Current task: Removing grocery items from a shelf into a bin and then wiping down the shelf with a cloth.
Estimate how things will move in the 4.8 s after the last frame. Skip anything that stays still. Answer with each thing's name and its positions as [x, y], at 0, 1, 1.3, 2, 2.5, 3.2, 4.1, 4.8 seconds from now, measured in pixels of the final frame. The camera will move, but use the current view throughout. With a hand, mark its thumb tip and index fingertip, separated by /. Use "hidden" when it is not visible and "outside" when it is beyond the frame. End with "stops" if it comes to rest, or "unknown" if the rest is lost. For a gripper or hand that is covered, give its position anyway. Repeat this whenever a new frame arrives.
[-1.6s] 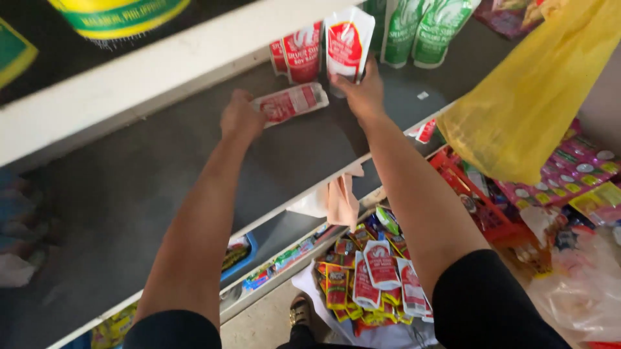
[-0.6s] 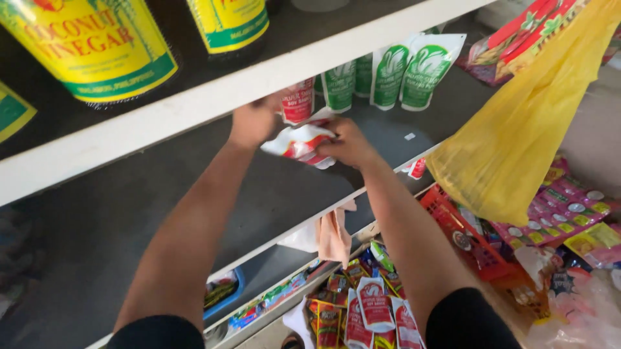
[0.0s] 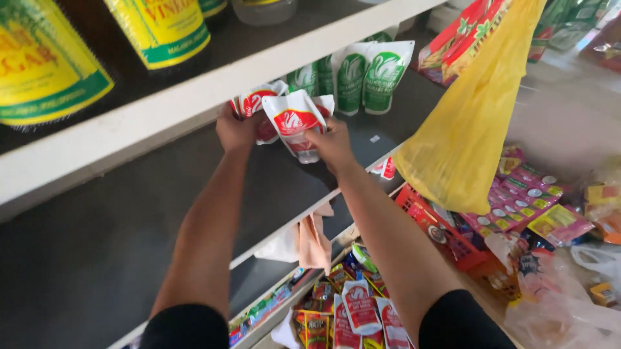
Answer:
red and white soy sauce pouch: [296, 124] [389, 267] [392, 293] [401, 291] hidden hidden hidden hidden
bunch of red soy sauce pouches: [258, 109] [360, 281] [361, 298] [358, 284] [345, 258] stops
bunch of green vinegar pouches: [303, 80] [303, 80] [303, 80] [303, 80] [303, 80] [288, 87] [324, 135] [378, 287]
left hand: [262, 113]/[242, 103] [361, 278]/[360, 266] [369, 301]/[358, 290] [373, 314]/[365, 295] [387, 284]/[378, 279] [290, 96]/[269, 73] [316, 134]/[313, 127] [373, 281]/[372, 276]
right hand: [306, 133]/[304, 122] [402, 274]/[394, 267] [393, 295]/[392, 289] [407, 311]/[405, 306] [374, 225]/[370, 220] [304, 131]/[305, 119] [311, 175]/[322, 128] [378, 295]/[374, 294]

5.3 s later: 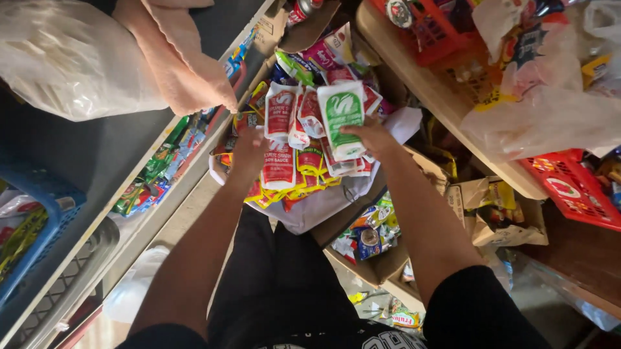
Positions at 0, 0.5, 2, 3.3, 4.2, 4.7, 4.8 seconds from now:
bunch of green vinegar pouches: [343, 120] [337, 116] [336, 54] stops
bunch of green vinegar pouches: hidden hidden hidden [353, 108] [340, 96] [341, 108] [341, 108]
left hand: [267, 140]/[261, 131] [299, 165]/[297, 156] unknown
right hand: [343, 128]/[341, 120] [337, 127]/[352, 116] outside [359, 126]/[345, 96] [347, 111]/[346, 91] [303, 4]/[297, 4] outside

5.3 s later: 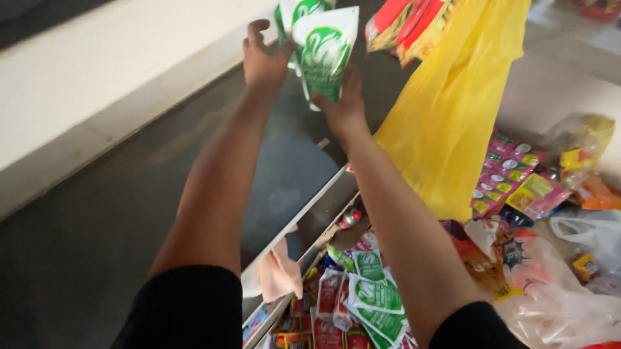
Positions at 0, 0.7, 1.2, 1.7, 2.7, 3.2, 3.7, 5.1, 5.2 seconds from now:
bunch of green vinegar pouches: [322, 56] [324, 72] [338, 147] [411, 315] [359, 274] [373, 316] stops
peach cleaning cloth: [278, 271] [278, 271] [278, 271] [278, 271] [278, 271] [332, 297] [247, 184] [81, 304] [175, 165]
left hand: [291, 45]/[264, 23] [307, 29]/[301, 19] [310, 128]/[322, 104] [396, 300]/[401, 281] [313, 259]/[313, 236] [334, 315]/[341, 308] outside outside outside
right hand: [313, 93]/[349, 61] [323, 97]/[345, 84] [324, 162]/[343, 125] [413, 326]/[419, 283] [350, 288]/[354, 266] [353, 290]/[360, 244] [240, 174]/[228, 127] [136, 279]/[87, 282] [188, 170]/[164, 169]

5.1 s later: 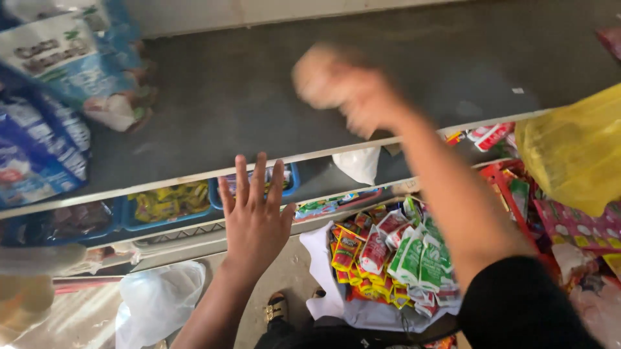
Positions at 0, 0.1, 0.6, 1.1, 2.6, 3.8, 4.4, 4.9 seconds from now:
peach cleaning cloth: [328, 80] [420, 41] [322, 69] [389, 15] [208, 36] [278, 60] [133, 136] [387, 91]
left hand: [292, 205]/[278, 163] [303, 199]/[291, 155] [346, 131]/[332, 107] [336, 165]/[331, 133] [231, 212]/[232, 192] [188, 245]/[196, 228] [110, 250]/[115, 232] [125, 245]/[126, 228]
right hand: [349, 94]/[334, 73] [416, 53]/[404, 41] [340, 79]/[320, 57] [367, 33]/outside [204, 50]/[205, 29] [260, 81]/[253, 74] [143, 155]/[121, 126] [368, 107]/[368, 105]

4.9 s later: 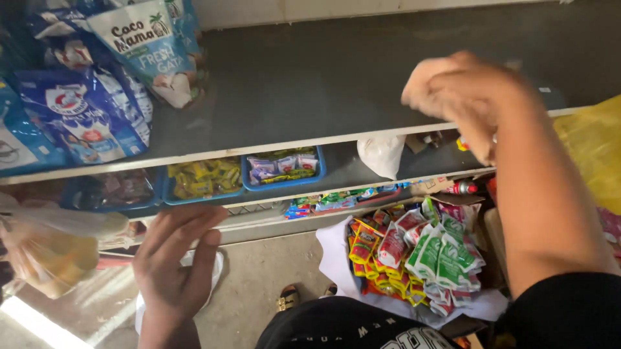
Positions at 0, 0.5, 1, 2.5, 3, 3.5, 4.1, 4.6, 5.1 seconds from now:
peach cleaning cloth: [441, 92] [369, 59] [264, 44] [515, 33] [543, 73] [367, 60] [608, 23] [424, 85] [610, 42]
left hand: [217, 230]/[220, 214] [246, 246]/[252, 230] [252, 274]/[257, 259] [328, 177]/[336, 161] [410, 182]/[424, 166] [377, 173]/[383, 142] [351, 178]/[349, 138] [380, 162]/[370, 121] [356, 159]/[343, 122]
right hand: [418, 108]/[412, 105] [350, 71]/[354, 45] [245, 64]/[243, 29] [495, 57]/[519, 30] [494, 97]/[510, 65] [361, 89]/[357, 67] [394, 92]/[386, 80] [430, 113]/[421, 108] [441, 34]/[431, 39]

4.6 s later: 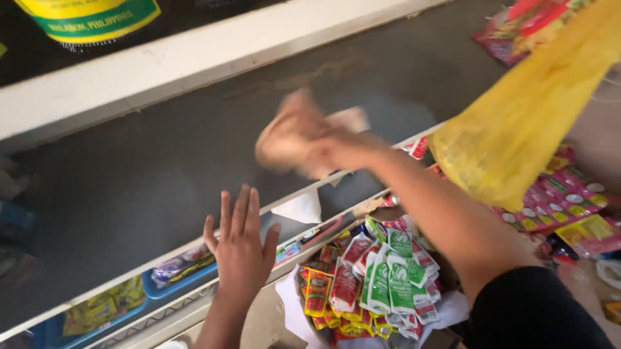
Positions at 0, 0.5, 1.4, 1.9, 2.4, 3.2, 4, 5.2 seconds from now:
peach cleaning cloth: [301, 138] [430, 68] [155, 194] [166, 144] [100, 314] [223, 293] [230, 258] [179, 251]
left hand: [276, 227]/[252, 192] [254, 229]/[228, 200] [225, 253]/[184, 229] [109, 343]/[95, 328] [84, 342]/[57, 322] [154, 296]/[165, 275] [148, 270]/[160, 261] [57, 257]/[48, 244]
right hand: [315, 161]/[306, 157] [303, 88]/[298, 92] [188, 209]/[173, 203] [158, 200]/[147, 195] [140, 314]/[123, 310] [233, 266]/[240, 253] [297, 232]/[297, 229] [309, 203]/[314, 199]

